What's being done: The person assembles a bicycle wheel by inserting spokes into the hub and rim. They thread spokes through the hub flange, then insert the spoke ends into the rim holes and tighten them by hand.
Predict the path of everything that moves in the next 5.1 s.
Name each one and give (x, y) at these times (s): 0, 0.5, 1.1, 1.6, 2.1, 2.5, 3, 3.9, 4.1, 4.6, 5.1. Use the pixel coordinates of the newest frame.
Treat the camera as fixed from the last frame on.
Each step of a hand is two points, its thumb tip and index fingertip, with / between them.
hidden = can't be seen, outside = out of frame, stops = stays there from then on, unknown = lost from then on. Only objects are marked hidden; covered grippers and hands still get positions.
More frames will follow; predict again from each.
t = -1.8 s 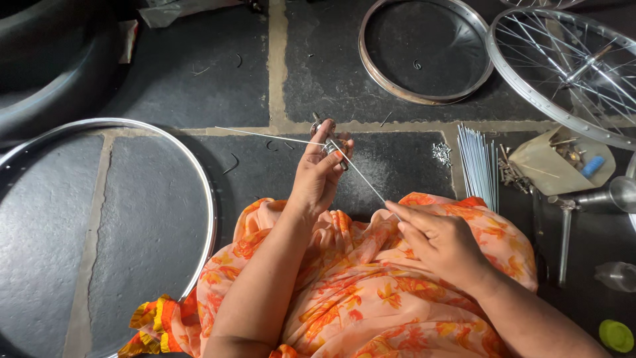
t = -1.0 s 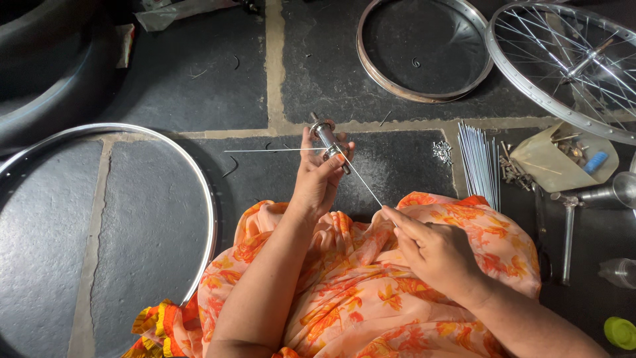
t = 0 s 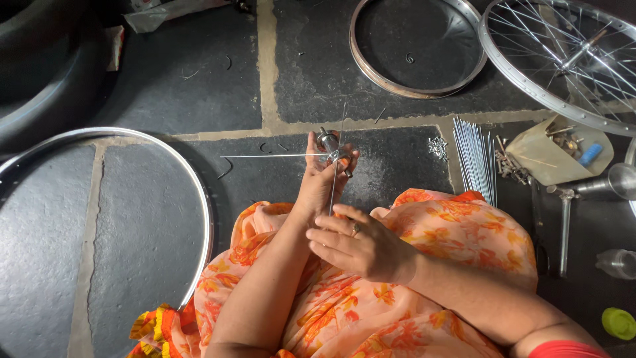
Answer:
metal wheel hub: (333, 149) (335, 150) (329, 146) (325, 143) (320, 145) (320, 143) (319, 144) (336, 152) (330, 147) (325, 143) (321, 142)
steel spoke: hidden hidden hidden hidden (407, 185) (389, 216) (386, 218) (332, 137) (306, 133) (301, 136) (297, 135)
left hand: (342, 160)/(310, 135) (340, 164)/(310, 132) (332, 159)/(326, 144) (330, 156)/(322, 133) (322, 151)/(310, 122) (325, 153)/(306, 123) (328, 155)/(298, 122) (342, 165)/(307, 134) (336, 162)/(307, 125) (332, 161)/(313, 123) (331, 160)/(315, 124)
right hand: (334, 252)/(317, 243) (423, 147)/(411, 138) (461, 187)/(477, 184) (491, 170)/(498, 168) (426, 198)/(411, 191) (395, 227)/(391, 218) (397, 229)/(386, 220) (377, 169)/(374, 135) (458, 140)/(455, 122) (464, 181)/(478, 186) (460, 184)/(471, 186)

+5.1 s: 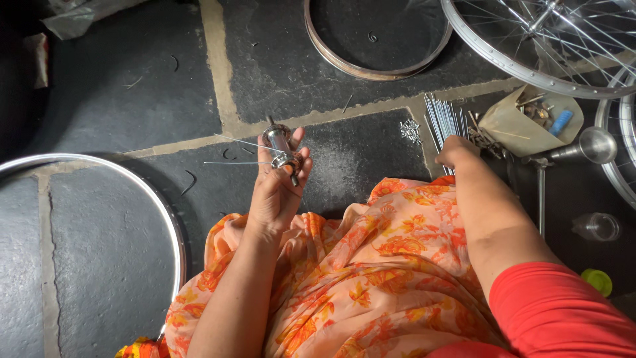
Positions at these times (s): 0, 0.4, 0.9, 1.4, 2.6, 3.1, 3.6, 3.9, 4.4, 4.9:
metal wheel hub: (280, 148) (276, 148) (273, 146) (273, 146) (276, 146) (277, 147) (283, 148) (276, 144) (285, 148) (300, 157)
steel spoke: hidden (469, 111) (378, 249) (350, 256) (345, 249) (347, 248) (304, 166) (286, 167) (252, 169) hidden
left hand: (292, 167)/(272, 128) (282, 164)/(270, 126) (273, 160)/(285, 129) (280, 161)/(268, 121) (287, 162)/(274, 125) (289, 163)/(273, 124) (293, 168)/(281, 127) (288, 165)/(275, 126) (291, 168)/(284, 127) (304, 172)/(292, 137)
right hand: (436, 161)/(447, 162) (465, 116)/(484, 89) (350, 229)/(344, 216) (329, 229)/(319, 228) (329, 228)/(320, 221) (327, 224)/(321, 220) (312, 166)/(306, 130) (312, 241)/(309, 224) (306, 211)/(298, 184) (312, 184)/(313, 176)

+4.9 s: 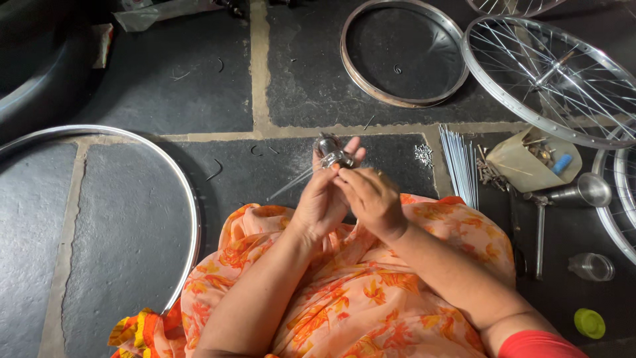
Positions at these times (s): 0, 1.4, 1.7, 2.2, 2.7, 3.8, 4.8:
metal wheel hub: (333, 154) (262, 105) (256, 103) (277, 116) (277, 116) (303, 118) (308, 120)
steel spoke: hidden hidden hidden hidden (480, 137) (433, 128) (425, 115)
left hand: (336, 167)/(326, 137) (266, 93)/(263, 91) (257, 93)/(250, 87) (272, 106)/(272, 96) (285, 110)/(276, 102) (313, 123)/(311, 113) (317, 124)/(316, 115)
right hand: (340, 181)/(344, 172) (459, 140)/(459, 131) (452, 187)/(464, 183) (456, 189)/(465, 192) (478, 150)/(474, 143) (442, 124)/(438, 122) (431, 103)/(425, 115)

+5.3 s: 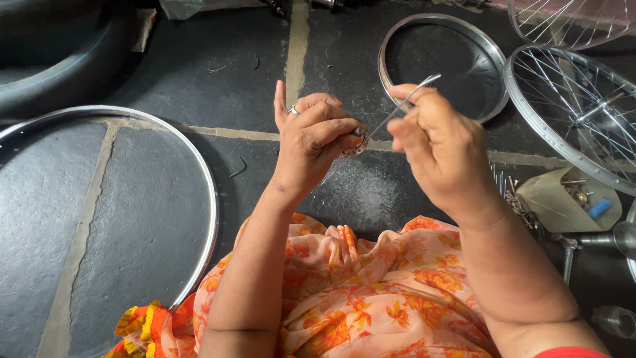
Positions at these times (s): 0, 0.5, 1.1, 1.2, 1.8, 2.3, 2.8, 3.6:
metal wheel hub: (355, 139) (350, 136) (349, 138) (349, 137) (346, 127) (345, 126) (349, 129) (355, 135)
steel spoke: hidden hidden hidden hidden (535, 173) (494, 176) (498, 161) (421, 82)
left hand: (358, 139)/(360, 129) (355, 133)/(356, 124) (349, 133)/(354, 123) (348, 132)/(354, 122) (345, 121)/(351, 111) (346, 121)/(352, 112) (348, 123)/(356, 116) (355, 130)/(361, 120)
right hand: (397, 117)/(399, 101) (486, 200)/(499, 201) (484, 225)/(490, 232) (490, 224)/(499, 232) (543, 184)/(534, 179) (517, 172)/(498, 169) (497, 150)/(485, 153) (394, 113)/(390, 90)

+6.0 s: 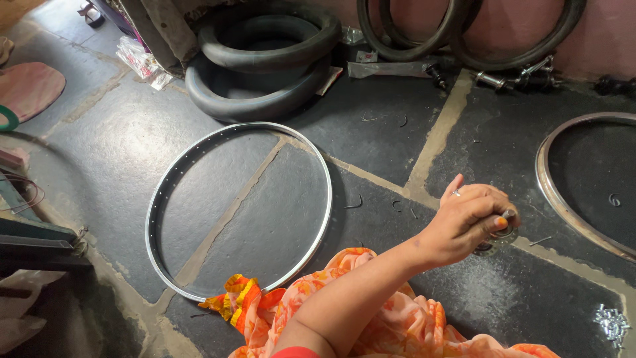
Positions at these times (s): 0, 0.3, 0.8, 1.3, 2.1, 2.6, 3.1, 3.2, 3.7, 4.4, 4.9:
metal wheel hub: (499, 229) (498, 231) (503, 248) (503, 263) (507, 262) (508, 262) (504, 255) (502, 253) (506, 243) (499, 228) (506, 233)
steel spoke: hidden (565, 280) (490, 287) (486, 288) (487, 293) (486, 295) (488, 284) (496, 288) outside outside (557, 245)
left hand: (504, 222)/(507, 227) (505, 224)/(509, 227) (510, 243)/(512, 244) (512, 258)/(516, 257) (513, 259)/(518, 258) (513, 259)/(518, 257) (507, 250)/(518, 245) (506, 246)/(516, 244) (503, 245)/(517, 241) (505, 230)/(515, 224) (507, 231)/(520, 228)
right hand: (614, 314)/(606, 323) (584, 291)/(569, 291) (490, 288)/(486, 281) (488, 290)/(486, 292) (488, 297)/(478, 290) (484, 298)/(478, 292) (488, 294)/(486, 287) (491, 296)/(490, 289) outside (580, 298)/(613, 301) (563, 261)/(603, 233)

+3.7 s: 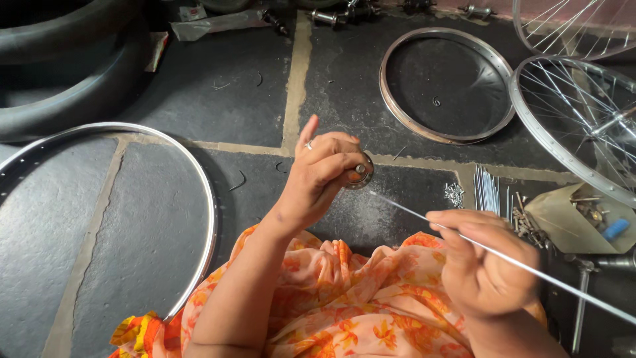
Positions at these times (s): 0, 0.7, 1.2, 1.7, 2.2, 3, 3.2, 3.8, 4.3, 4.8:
metal wheel hub: (358, 171) (345, 162) (352, 164) (342, 162) (339, 170) (342, 164) (342, 163) (347, 165) (354, 168) (354, 173)
steel spoke: (497, 254) (472, 229) (380, 162) (353, 202) hidden hidden hidden hidden hidden hidden
steel spoke: hidden hidden hidden hidden hidden (518, 205) (548, 208) (498, 247) (488, 229) (373, 138)
left hand: (357, 174)/(364, 166) (351, 162)/(354, 154) (354, 162)/(360, 156) (341, 152)/(350, 150) (340, 159)/(342, 156) (345, 162)/(348, 158) (344, 159)/(349, 154) (347, 159)/(358, 154) (352, 163)/(365, 159) (353, 167)/(365, 162)
right hand: (451, 230)/(472, 224) (404, 197)/(420, 191) (388, 172)/(403, 140) (499, 216)/(510, 214) (478, 237)/(492, 245) (524, 201)/(520, 191) (550, 215)/(540, 205) (554, 261)/(536, 244) (510, 229)/(497, 217) (411, 178)/(420, 142)

